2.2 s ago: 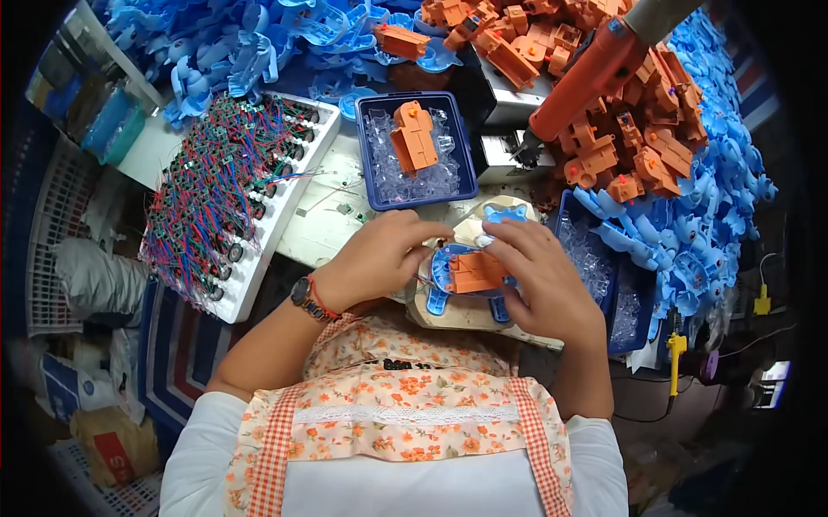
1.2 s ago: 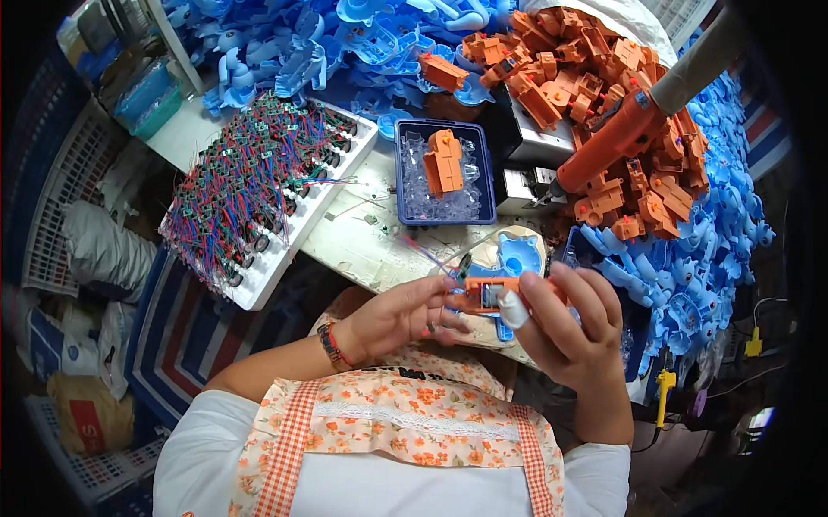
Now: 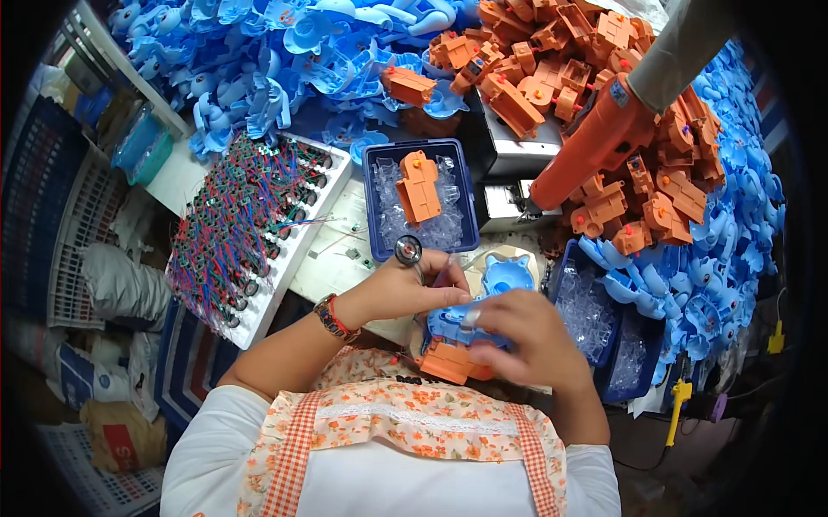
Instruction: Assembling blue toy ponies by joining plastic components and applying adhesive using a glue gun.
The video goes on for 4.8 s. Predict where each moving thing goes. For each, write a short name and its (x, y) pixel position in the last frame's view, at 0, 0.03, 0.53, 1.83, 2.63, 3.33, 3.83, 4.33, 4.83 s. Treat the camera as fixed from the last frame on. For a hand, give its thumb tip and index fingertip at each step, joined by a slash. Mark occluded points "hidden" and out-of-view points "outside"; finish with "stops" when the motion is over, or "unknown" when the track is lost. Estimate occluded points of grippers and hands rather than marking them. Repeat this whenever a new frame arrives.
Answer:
orange plastic gearbox: (455, 362) (458, 360) (458, 360) (458, 360) (458, 360) (446, 363) (467, 326) (467, 322) (476, 321)
small round speaker with wire harness: (408, 249) (409, 250) (393, 257) (408, 268) (410, 270) (395, 259) (409, 241) (401, 266) (400, 280)
left hand: (464, 300)/(463, 297) (465, 300)/(463, 297) (457, 297)/(459, 291) (456, 302)/(454, 293) (459, 306)/(457, 297) (449, 314)/(461, 278) (465, 283)/(473, 264) (453, 338)/(473, 278) (448, 346)/(472, 270)
right hand: (478, 355)/(475, 321) (476, 343)/(476, 311) (468, 278)/(475, 257) (481, 318)/(479, 308) (480, 317)/(477, 312) (465, 394)/(454, 366) (495, 348)/(473, 331) (497, 347)/(473, 327) (502, 347)/(519, 330)

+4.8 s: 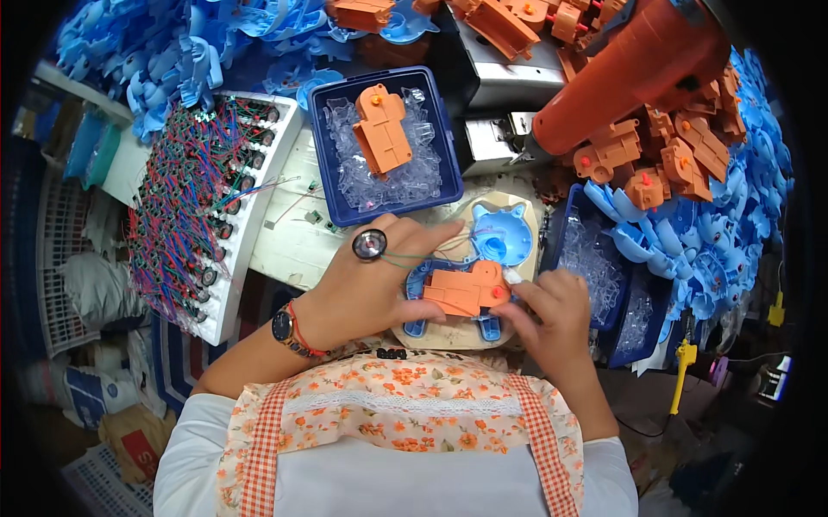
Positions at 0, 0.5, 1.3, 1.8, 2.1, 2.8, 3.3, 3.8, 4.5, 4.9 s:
small round speaker with wire harness: (370, 244) (363, 214) (507, 237) (486, 227) (510, 234) (497, 241) (494, 245) (496, 247) hidden hidden
left hand: (435, 316)/(457, 225) (437, 294)/(447, 199) (463, 279)/(471, 255) (448, 271)/(457, 262) (448, 292)/(456, 282) (449, 311)/(462, 297) (443, 305)/(461, 291) (399, 264)/(413, 243) (399, 263)/(404, 251) (405, 272)/(404, 266)
right hand: (498, 310)/(516, 291) (493, 277)/(506, 250) (486, 318)/(489, 317) (507, 237)/(503, 216) (522, 241)/(519, 227) (499, 244)/(502, 228) (505, 262)/(501, 251) (523, 239)/(510, 225) (426, 270)/(431, 258) (441, 277)/(436, 273)

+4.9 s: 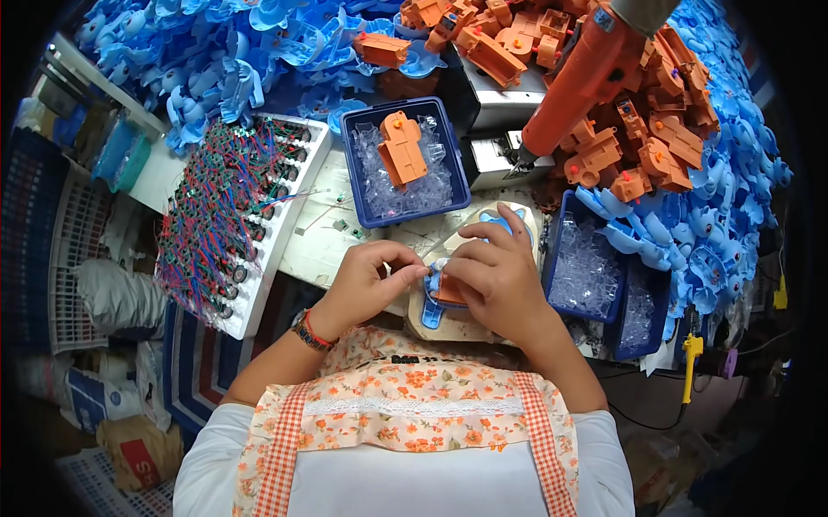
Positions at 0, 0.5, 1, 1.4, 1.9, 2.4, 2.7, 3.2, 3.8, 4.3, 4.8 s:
left hand: (422, 273)/(421, 270) (422, 285)/(414, 280) (430, 290)/(410, 275) (437, 291)/(408, 273) (445, 282)/(447, 261) (457, 257)/(460, 245) (455, 258)/(460, 247) (454, 261)/(463, 250) (452, 265)/(463, 256) (458, 283)/(476, 269) (471, 290)/(492, 265)
right hand: (454, 277)/(450, 271) (449, 294)/(444, 284) (447, 291)/(442, 284) (480, 287)/(471, 276) (490, 313)/(486, 305) (487, 277)/(495, 266) (462, 298)/(474, 284) (476, 279)/(487, 276) (475, 275)/(485, 273) (479, 276)/(487, 272) (482, 283)/(491, 270)

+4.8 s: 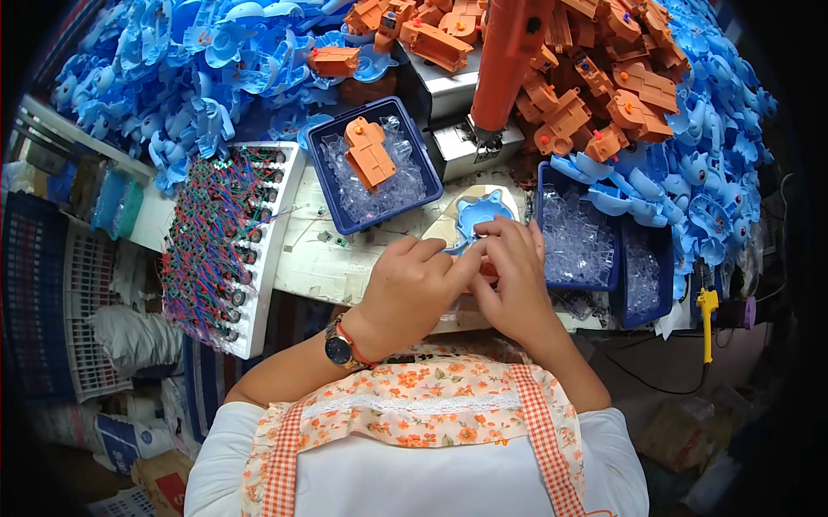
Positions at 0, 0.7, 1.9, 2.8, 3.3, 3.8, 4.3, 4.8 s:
left hand: (457, 279)/(473, 250) (447, 286)/(457, 274) (451, 294)/(464, 282) (465, 305)/(476, 294) (469, 304)/(476, 298) (470, 305)/(474, 300) (466, 307)/(475, 298) (462, 311)/(478, 296)
right hand: (469, 270)/(476, 256) (494, 292)/(500, 281) (518, 312)/(514, 300) (513, 276)/(517, 272) (518, 281)/(526, 276) (514, 278)/(518, 273) (511, 290)/(514, 282) (514, 283)/(517, 276)

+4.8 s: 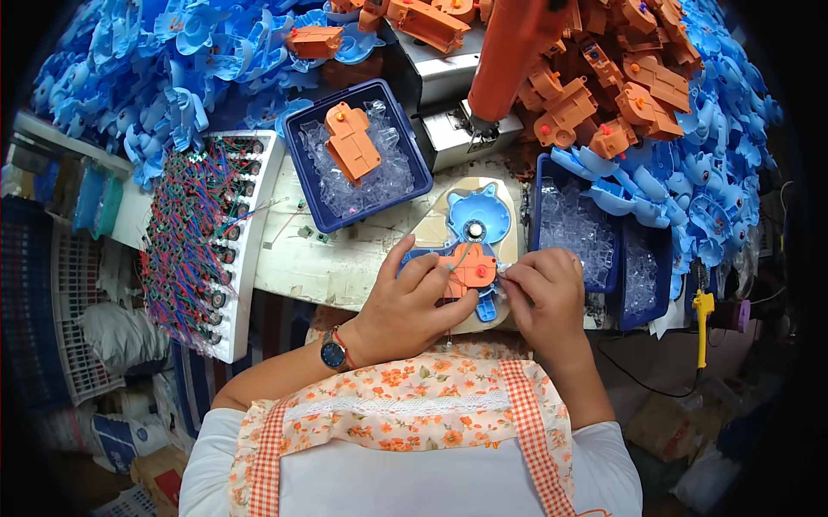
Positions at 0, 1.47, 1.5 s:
left hand: (453, 311)/(471, 297) (424, 306)/(446, 281) (427, 306)/(450, 282)
right hand: (509, 283)/(513, 276) (656, 257)/(662, 243) (657, 260)/(663, 247)

